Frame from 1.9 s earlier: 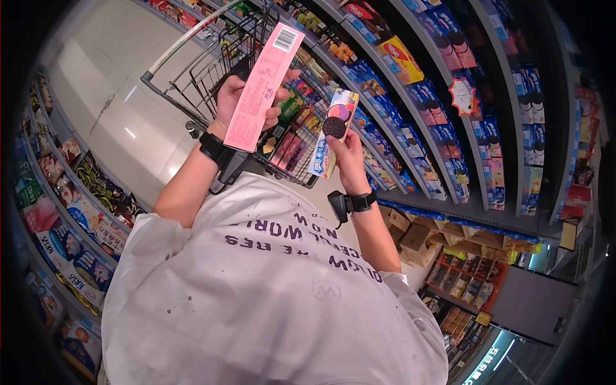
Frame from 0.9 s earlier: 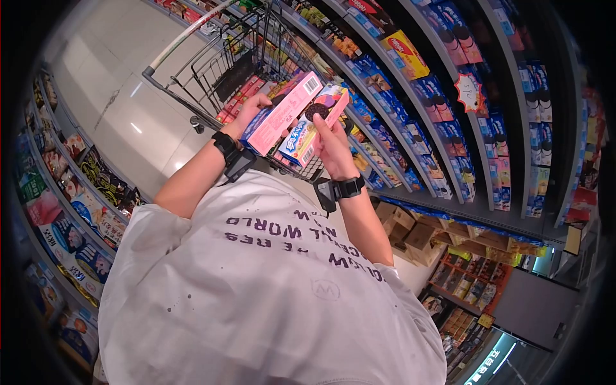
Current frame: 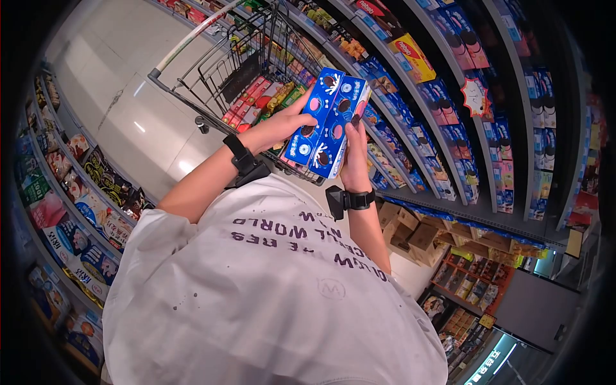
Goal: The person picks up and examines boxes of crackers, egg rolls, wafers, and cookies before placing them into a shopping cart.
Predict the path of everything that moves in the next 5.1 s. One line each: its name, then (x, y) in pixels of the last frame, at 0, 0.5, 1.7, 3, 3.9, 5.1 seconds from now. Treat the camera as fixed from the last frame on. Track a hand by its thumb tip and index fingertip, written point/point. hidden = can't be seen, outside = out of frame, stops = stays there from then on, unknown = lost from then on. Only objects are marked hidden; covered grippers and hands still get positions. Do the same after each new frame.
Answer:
pink and blue Oreo box: (314, 116) (348, 127) (348, 157) (319, 145) (305, 154) (341, 134)
white and yellow multicolored Oreo box: (342, 128) (323, 93) (328, 141) (322, 126) (306, 136) (335, 115)
left hand: (319, 119)/(318, 88) (311, 118)/(312, 79) (328, 139)/(333, 144) (322, 138)/(316, 123) (308, 139)/(301, 134) (337, 126)/(328, 112)
right hand: (350, 124)/(346, 112) (363, 129)/(348, 120) (362, 156)/(354, 155) (324, 144)/(321, 146) (312, 152)/(311, 151) (345, 121)/(333, 116)

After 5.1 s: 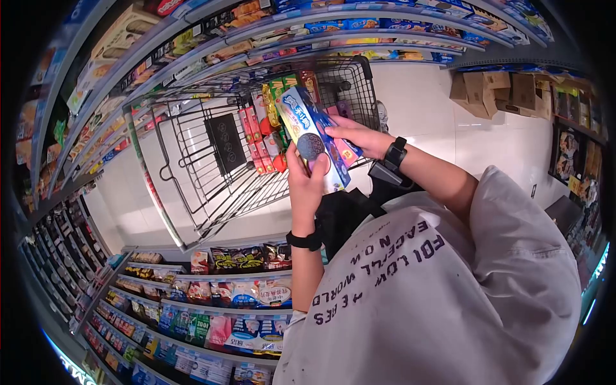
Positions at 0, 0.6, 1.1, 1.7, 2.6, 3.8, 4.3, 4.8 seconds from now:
pink and blue Oreo box: (340, 141) (309, 146) (300, 183) (290, 193) (334, 143) (338, 145) (345, 136) (356, 124)
white and yellow multicolored Oreo box: (310, 140) (268, 201) (287, 187) (337, 222) hidden hidden hidden hidden
left hand: (323, 155)/(301, 141) (260, 213)/(282, 198) (272, 216)/(303, 194) (312, 191)/(340, 176) (339, 120)/(350, 122) (340, 129)/(340, 133) (300, 148)/(304, 146) (227, 232)/(230, 219)
right hand: (327, 130)/(314, 124) (321, 168)/(306, 157) (395, 219)/(350, 188) (370, 228)/(330, 239) (351, 121)/(347, 113) (341, 132)/(349, 131) (345, 150)/(354, 146) (342, 182)/(344, 176)

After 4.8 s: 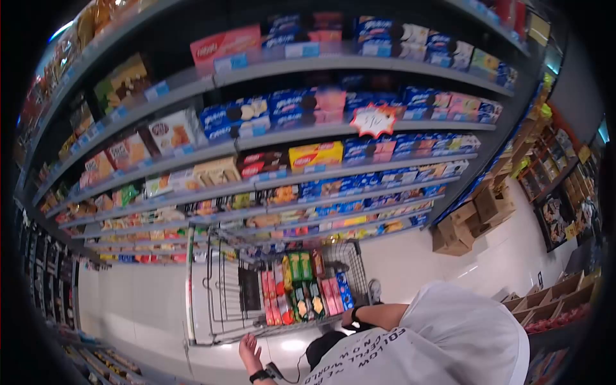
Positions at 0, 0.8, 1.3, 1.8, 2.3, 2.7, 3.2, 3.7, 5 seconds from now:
blue and white Oreo box: (293, 27) (293, 27) (293, 27) (293, 27) (293, 27) (324, 38) (294, 21) (358, 263) (336, 322)
blue and white Oreo box: (391, 31) (391, 31) (391, 31) (391, 31) (391, 31) (411, 43) (422, 26) (403, 246) (358, 295)
metal shopping cart: (279, 287) (284, 287) (298, 283) (317, 281) (325, 279) stops
left hand: (245, 339)/(247, 335) (207, 295)/(183, 287) (224, 300)/(196, 290) (237, 285)/(210, 276) (391, 48)/(382, 31) (388, 31)/(368, 6) (396, 26)/(383, 4) (417, 247)/(388, 232) (329, 317)/(329, 303)
right hand: (344, 325)/(345, 322) (381, 317)/(383, 318) (366, 312)/(364, 311) (399, 261)/(394, 261) (482, 114)/(477, 107) (458, 51)/(452, 29) (473, 51)/(475, 36) (429, 227)/(418, 222) (404, 286)/(391, 276)

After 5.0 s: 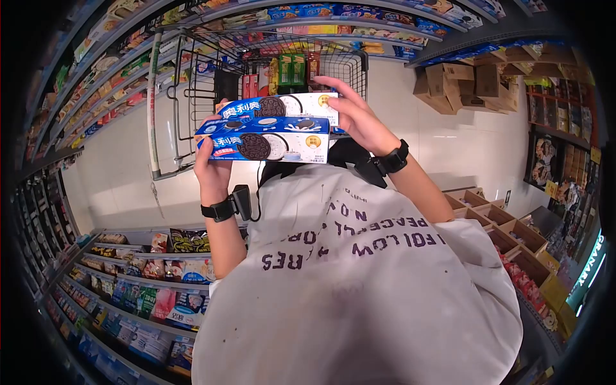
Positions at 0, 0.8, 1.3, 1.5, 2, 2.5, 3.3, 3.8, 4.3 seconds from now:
blue and white Oreo box: (263, 141) (291, 147) (280, 140) (272, 138) (255, 139) (223, 149) (188, 191) (172, 194) (171, 193)
blue and white Oreo box: (281, 108) (313, 87) (275, 91) (266, 91) (280, 79) (289, 99) (325, 130) (322, 135) (320, 143)
left hand: (210, 136)/(219, 115) (212, 169)/(218, 117) (199, 147)/(200, 117) (196, 152)/(195, 120) (179, 154)/(192, 137) (163, 165)/(174, 150) (154, 239)/(124, 187) (142, 245)/(115, 209) (140, 242)/(118, 206)
right hand: (331, 103)/(317, 85) (400, 93)/(403, 58) (361, 94)/(348, 62) (347, 85)/(332, 61) (357, 74)/(343, 64) (354, 89)/(331, 89) (396, 148)/(403, 102) (392, 151)/(399, 109) (388, 155)/(393, 114)

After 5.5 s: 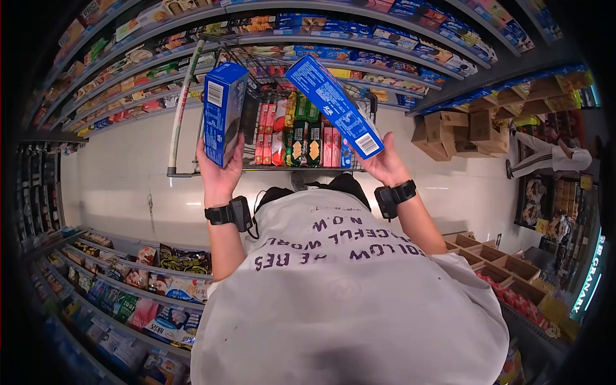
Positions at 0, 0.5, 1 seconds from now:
blue and white Oreo box: (224, 114) (208, 116) (188, 125)
blue and white Oreo box: (335, 107) (323, 121) (364, 121)
left hand: (201, 138)/(229, 129) (195, 147)/(231, 137) (199, 169)/(225, 132)
right hand: (395, 131)/(356, 124) (385, 144)/(340, 132) (372, 166)/(335, 136)

